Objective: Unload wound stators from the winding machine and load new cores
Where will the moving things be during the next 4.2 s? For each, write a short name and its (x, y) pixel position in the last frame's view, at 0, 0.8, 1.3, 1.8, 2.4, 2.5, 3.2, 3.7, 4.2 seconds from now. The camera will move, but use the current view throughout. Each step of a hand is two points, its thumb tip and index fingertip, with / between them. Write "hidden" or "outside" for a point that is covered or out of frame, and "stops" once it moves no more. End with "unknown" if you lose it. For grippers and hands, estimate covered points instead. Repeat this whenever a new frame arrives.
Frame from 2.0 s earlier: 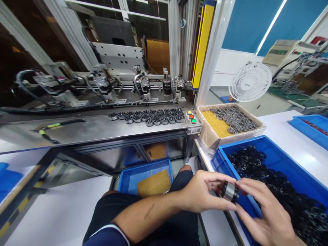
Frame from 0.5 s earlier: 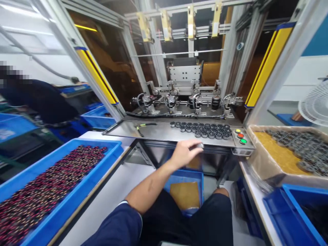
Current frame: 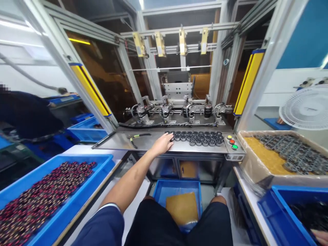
steel stator core: hidden hidden hidden (271, 227) outside outside outside (281, 239) (272, 235)
black plastic end cap: hidden hidden hidden outside outside outside outside (281, 245) (266, 234)
left hand: (174, 142)/(174, 137) (294, 173)/(293, 167) (292, 173)/(287, 168) outside/(283, 223) outside outside outside outside/(296, 239) outside/(289, 231)

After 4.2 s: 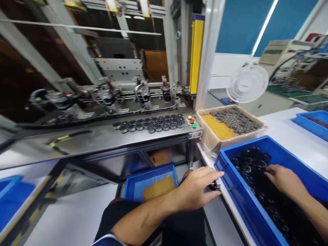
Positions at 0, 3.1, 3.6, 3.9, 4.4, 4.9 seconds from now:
steel stator core: hidden hidden hidden (211, 165) (230, 199) (230, 195)
left hand: (222, 197)/(226, 177) (235, 133)/(234, 129) (239, 135)/(238, 128) (215, 187)/(218, 159) (239, 241)/(241, 192) (238, 236)/(239, 188)

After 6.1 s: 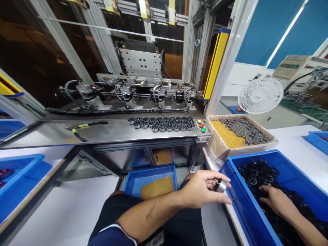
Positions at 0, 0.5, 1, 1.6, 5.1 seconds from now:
steel stator core: (221, 186) (234, 196) (241, 203) (238, 203) hidden
black plastic end cap: (217, 184) (229, 193) (236, 201) hidden hidden
black plastic end cap: hidden (250, 203) (247, 206) (244, 207) hidden
left hand: (234, 211)/(231, 182) (243, 231)/(243, 191) (250, 243)/(248, 197) (245, 235)/(250, 199) (236, 209)/(237, 181)
right hand: (262, 197)/(258, 191) (253, 211)/(251, 195) (253, 213)/(250, 201) (254, 216)/(244, 205) unknown

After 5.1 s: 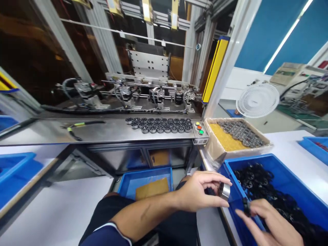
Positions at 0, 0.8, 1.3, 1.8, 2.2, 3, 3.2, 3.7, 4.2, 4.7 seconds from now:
steel stator core: (225, 191) (235, 207) (235, 209) (224, 187) (222, 197) (238, 210) (237, 211) (233, 209) (235, 211) (238, 221)
black plastic end cap: hidden (241, 211) (239, 214) (224, 189) (218, 197) (233, 207) (232, 208) (228, 207) hidden hidden
black plastic end cap: hidden hidden hidden hidden hidden (243, 216) (243, 216) (238, 213) (240, 218) (242, 228)
left hand: (231, 213)/(233, 184) outside/(245, 201) outside/(246, 205) (228, 188)/(230, 181) (231, 214)/(230, 185) (247, 242)/(250, 204) outside/(249, 204) outside/(244, 204) (243, 231)/(251, 201) (242, 242)/(257, 215)

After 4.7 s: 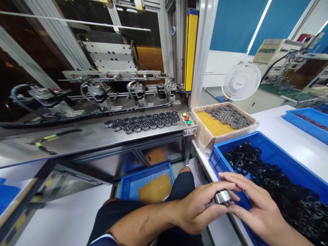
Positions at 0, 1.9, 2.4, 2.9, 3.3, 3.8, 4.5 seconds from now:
green and black cutting pliers: (46, 141) (46, 141) (46, 141) (52, 141) (38, 140) outside (12, 93)
left hand: (226, 215)/(239, 189) (9, 161)/(15, 153) (21, 160)/(11, 157) (14, 163)/(14, 156) outside/(4, 150) unknown

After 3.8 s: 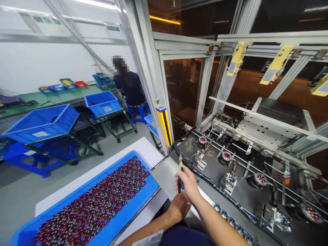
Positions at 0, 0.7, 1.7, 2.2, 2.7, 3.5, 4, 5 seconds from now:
green and black cutting pliers: (180, 171) (188, 145) (190, 144) (205, 162) (216, 164) (217, 179) (255, 191) (297, 245)
right hand: (178, 168)/(176, 169) (191, 139)/(189, 140) (192, 138)/(189, 139) (204, 157)/(201, 158) (219, 159)/(215, 159) (221, 181)/(213, 174) (258, 191)/(253, 187) outside/(297, 241)

